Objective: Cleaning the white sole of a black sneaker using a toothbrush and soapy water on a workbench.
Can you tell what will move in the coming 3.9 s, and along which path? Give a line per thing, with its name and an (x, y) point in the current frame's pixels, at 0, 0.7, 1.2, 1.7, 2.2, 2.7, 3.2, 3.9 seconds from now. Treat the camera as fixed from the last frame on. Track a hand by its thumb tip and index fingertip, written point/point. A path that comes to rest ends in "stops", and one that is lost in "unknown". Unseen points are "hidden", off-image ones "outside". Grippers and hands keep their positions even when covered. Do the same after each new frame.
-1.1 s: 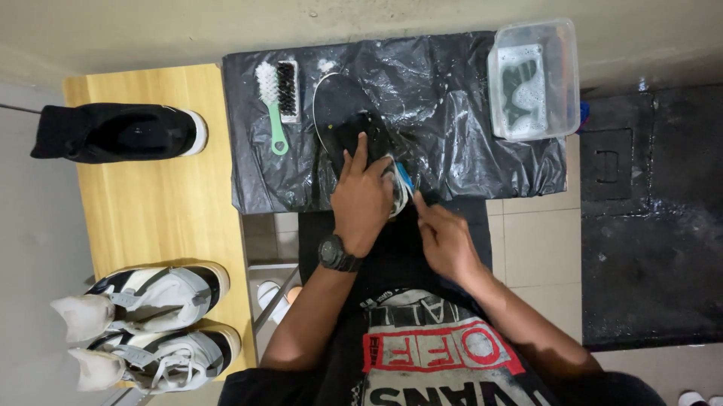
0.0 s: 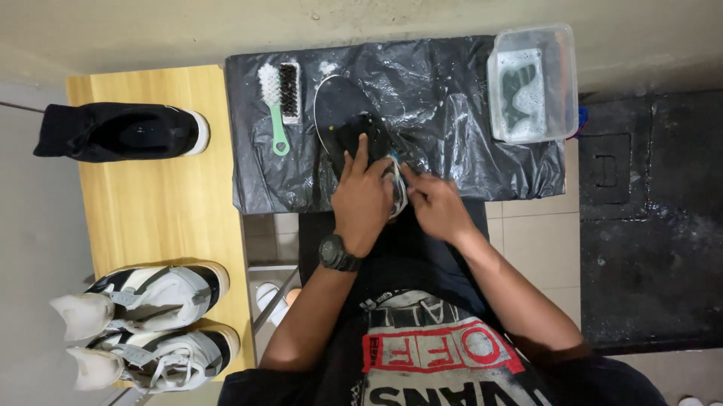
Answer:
blue toothbrush: (404, 173) (417, 211) (402, 169) (422, 222) (412, 189) (415, 200) (422, 222) (408, 177)
right hand: (411, 192)/(400, 172) (428, 244)/(422, 217) (409, 188)/(398, 171) (434, 256)/(426, 229) (421, 218)/(411, 192) (427, 237)/(418, 208) (433, 255)/(426, 229) (417, 205)/(407, 181)

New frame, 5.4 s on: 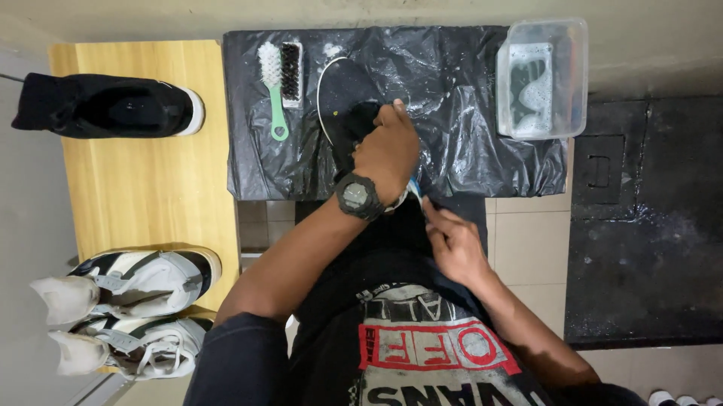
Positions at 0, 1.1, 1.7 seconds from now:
blue toothbrush: (420, 196) (419, 187) (549, 109)
left hand: (403, 106)/(382, 123) (406, 109)/(382, 124) (436, 214)/(401, 176)
right hand: (432, 229)/(422, 207) (428, 219)/(419, 193) (555, 143)/(560, 117)

